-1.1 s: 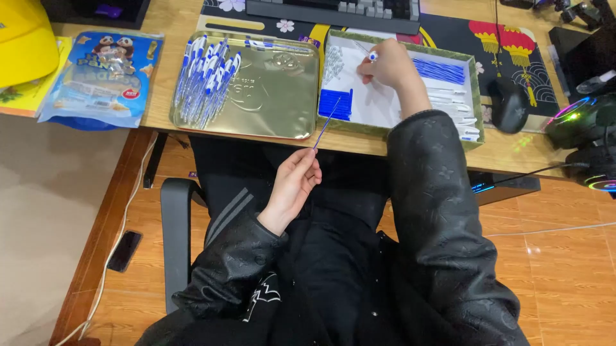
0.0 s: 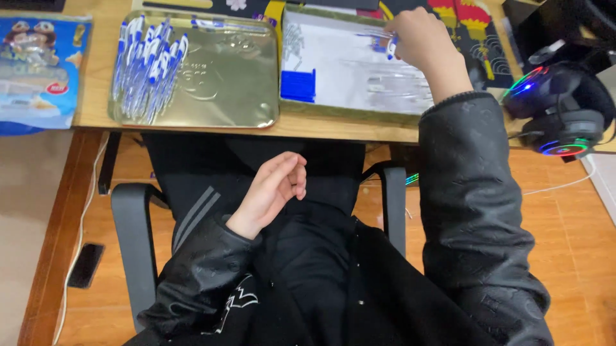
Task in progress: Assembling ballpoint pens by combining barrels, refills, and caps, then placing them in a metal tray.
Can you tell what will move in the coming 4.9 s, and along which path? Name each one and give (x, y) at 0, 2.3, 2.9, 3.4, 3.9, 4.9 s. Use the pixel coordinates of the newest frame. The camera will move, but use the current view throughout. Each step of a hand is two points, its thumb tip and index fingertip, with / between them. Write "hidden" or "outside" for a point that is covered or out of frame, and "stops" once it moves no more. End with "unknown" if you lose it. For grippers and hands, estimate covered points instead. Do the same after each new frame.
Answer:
blue and white ballpoint pen: (392, 46) hidden hidden hidden (465, 318) (354, 202)

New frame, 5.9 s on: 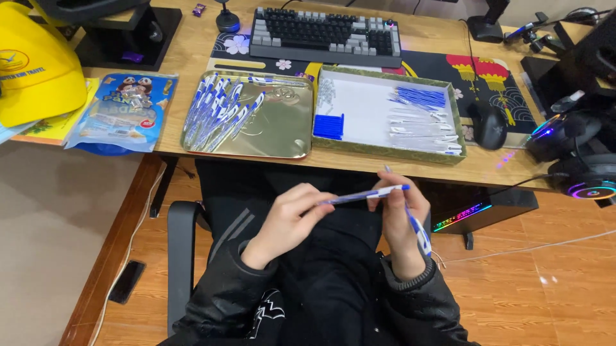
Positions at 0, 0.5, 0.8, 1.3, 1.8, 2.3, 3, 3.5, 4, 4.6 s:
blue and white ballpoint pen: (411, 217) (375, 228) (387, 227) (392, 236) (376, 237) (375, 236) (361, 234) (369, 186) (336, 153) (339, 151)
clear-barrel pen with white clip: (364, 195) (349, 205) (333, 193) (323, 193) (326, 191) (326, 193) (336, 208) (339, 198) (340, 198) (334, 209)
blue pen plunger cap: hidden hidden hidden hidden hidden hidden (337, 209) (345, 157) (320, 133) (320, 135)
left hand: (331, 204)/(335, 198) (341, 210)/(350, 206) (332, 202)/(336, 189) (320, 192)/(316, 181) (320, 192)/(321, 183) (324, 195)/(324, 186) (343, 206)/(338, 201) (341, 203)/(343, 196) (341, 203)/(343, 197) (339, 199)/(343, 187)
right hand: (396, 189)/(380, 173) (347, 204)/(343, 187) (365, 199)/(362, 180) (359, 205)/(351, 196) (344, 204)/(339, 194) (338, 203)/(337, 195) (334, 208)/(330, 199) (340, 157)/(342, 157) (318, 133)/(319, 131) (321, 132)/(319, 130)

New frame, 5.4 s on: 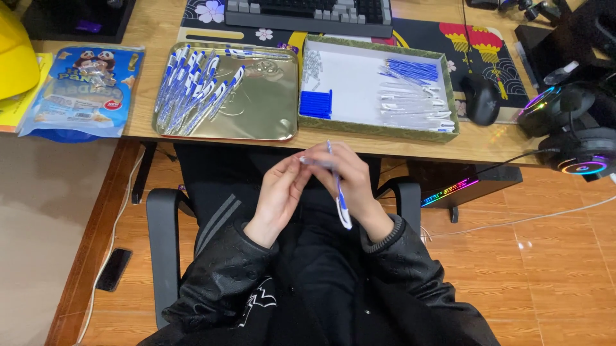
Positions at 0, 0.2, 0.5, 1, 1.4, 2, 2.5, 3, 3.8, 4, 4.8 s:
blue and white ballpoint pen: (340, 190) (345, 177) (390, 125) (371, 124) (346, 48) (333, 53) (338, 124) (424, 71) (423, 76) (433, 90) (446, 109)
clear-barrel pen with white clip: (320, 162) (322, 138) (365, 68) (324, 85) (320, 56) (315, 17) (335, 68) (413, 54) (408, 69) (410, 94) hidden
thin blue ink refill: hidden hidden (326, 141) (316, 130) (308, 128) (289, 132) (297, 89) (407, 59) hidden hidden hidden
left hand: (297, 157)/(306, 153) (311, 167)/(318, 160) (312, 169)/(319, 162) (304, 162)/(311, 155) (299, 155)/(306, 152) (292, 151)/(297, 148) (282, 152)/(304, 147) (291, 149)/(306, 151) (291, 149)/(301, 155) (292, 151)/(302, 157) (259, 122)/(268, 120)
right hand: (305, 163)/(306, 154) (311, 146)/(311, 137) (347, 84)/(339, 79) (320, 102)/(315, 104) (332, 62)/(342, 64) (319, 43)/(307, 47) (319, 94)/(309, 87) (419, 66)/(418, 62) (407, 75)/(411, 70) (414, 88)/(411, 88) (421, 105)/(419, 93)

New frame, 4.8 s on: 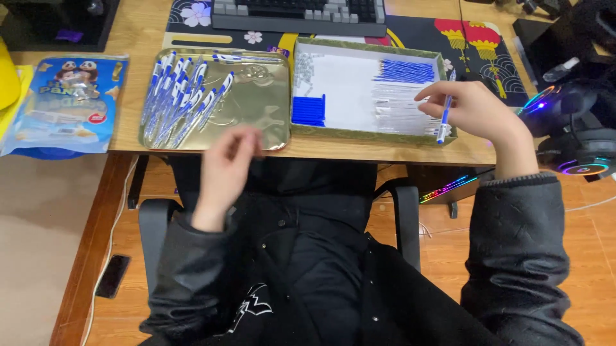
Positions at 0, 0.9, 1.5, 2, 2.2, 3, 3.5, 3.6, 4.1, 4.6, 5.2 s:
blue and white ballpoint pen: (445, 115) (383, 166) (369, 219) (356, 224) (355, 220) (344, 220) (346, 226) (338, 226) (367, 178) (328, 136) (351, 162)
clear-barrel pen with white clip: hidden (198, 85) (247, 164) (305, 179) (302, 178) (312, 176) (304, 183) (312, 191) (313, 179) (311, 177) (325, 218)
blue pen plunger cap: hidden hidden hidden hidden hidden hidden hidden (313, 193) (324, 131) (297, 118) hidden
left hand: (251, 135)/(260, 132) (213, 108)/(207, 103) (255, 160)/(256, 148) (299, 182)/(298, 171) (296, 182)/(290, 171) (294, 183)/(291, 176) (309, 188)/(303, 181) (315, 192)/(309, 186) (313, 185)/(317, 178) (313, 183)/(316, 174) (307, 181)/(312, 172)
right hand: (418, 112)/(416, 98) (350, 158)/(340, 148) (354, 210)/(309, 185) (324, 195)/(323, 182) (318, 195)/(316, 185) (311, 190)/(311, 183) (322, 188)/(314, 179) (310, 192)/(307, 180) (321, 140)/(319, 134) (294, 123)/(294, 117) (310, 135)/(301, 134)

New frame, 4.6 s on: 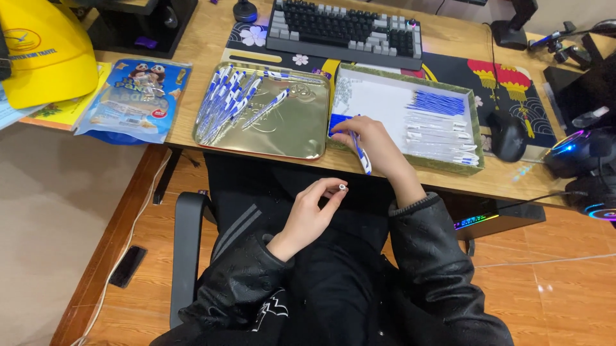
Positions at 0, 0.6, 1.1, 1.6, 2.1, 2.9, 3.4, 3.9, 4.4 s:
blue and white ballpoint pen: (361, 152) (381, 177) (364, 209) (430, 155) (402, 136) (388, 111) (418, 121) (457, 118) (466, 138)
clear-barrel pen with white clip: (342, 187) (350, 228) (342, 170) (411, 88) (367, 99) (337, 76) (405, 95) (435, 107) (437, 116)
thin blue ink refill: hidden hidden hidden (347, 162) (339, 152) (323, 147) (386, 88) hidden hidden
left hand: (343, 193)/(346, 185) (337, 191)/(342, 183) (322, 177)/(331, 171) (334, 187)/(341, 182) (327, 181)/(333, 176) (322, 172)/(329, 170) (324, 177)/(337, 183) stops
right hand: (332, 137)/(331, 131) (346, 148)/(338, 147) (332, 177)/(332, 169) (390, 107)/(387, 106) (348, 115)/(347, 118) (339, 104)/(332, 103) (400, 102)/(397, 99) (449, 111)/(439, 113) (438, 126)/(440, 129)

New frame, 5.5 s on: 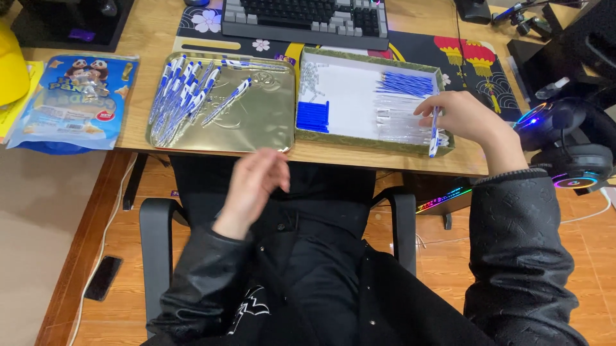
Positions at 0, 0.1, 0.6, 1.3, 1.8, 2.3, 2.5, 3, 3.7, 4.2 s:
blue and white ballpoint pen: (434, 130) (435, 128) (406, 148) (351, 219) (369, 218) (356, 224) (353, 223) (359, 213) (349, 216) (345, 220)
clear-barrel pen with blue grip: (227, 102) (227, 102) (231, 99) (332, 192) (305, 186) (297, 182) (297, 183) (296, 181) stops
left hand: (274, 155)/(284, 159) (247, 134)/(258, 135) (213, 107)/(210, 113) (323, 202)/(328, 188) (302, 186)/(302, 174) (300, 186)/(296, 174) (300, 186)/(296, 175) (299, 184)/(296, 173) (299, 185)/(295, 178) (297, 186)/(292, 180)
right hand: (422, 123)/(417, 118) (421, 118)/(418, 114) (380, 131)/(377, 127) (320, 195)/(318, 183) (343, 186)/(325, 175) (316, 195)/(309, 191) (315, 196)/(310, 190) (317, 190)/(318, 186) (309, 189)/(311, 186) (305, 193)/(306, 187)

